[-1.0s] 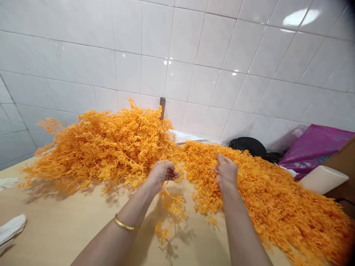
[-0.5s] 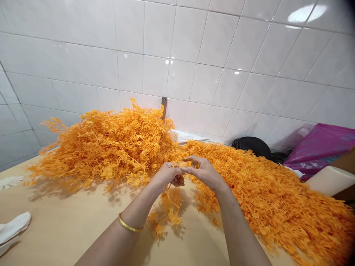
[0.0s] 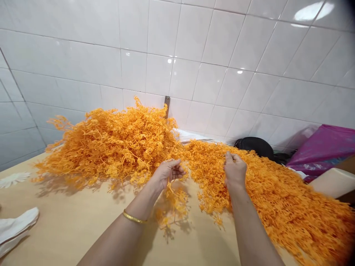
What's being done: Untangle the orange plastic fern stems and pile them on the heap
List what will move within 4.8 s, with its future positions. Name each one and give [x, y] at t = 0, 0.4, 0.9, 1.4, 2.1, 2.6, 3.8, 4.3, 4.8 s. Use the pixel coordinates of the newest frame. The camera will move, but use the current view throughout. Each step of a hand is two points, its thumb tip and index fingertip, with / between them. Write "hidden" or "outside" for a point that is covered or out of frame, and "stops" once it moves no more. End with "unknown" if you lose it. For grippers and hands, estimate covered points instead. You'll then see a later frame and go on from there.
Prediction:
tangled bunch of orange plastic fern stems: [174, 198] [184, 190] [196, 185] [197, 187] [193, 182] [194, 181] [192, 184] [192, 185] [189, 180]
left hand: [182, 161]/[180, 166] [169, 149]/[171, 154] [180, 149]/[181, 157] [188, 154]/[188, 164] [189, 163]/[188, 159] [193, 170]/[191, 168] [192, 171]/[187, 171] [194, 172]/[188, 172] [191, 170]/[187, 170]

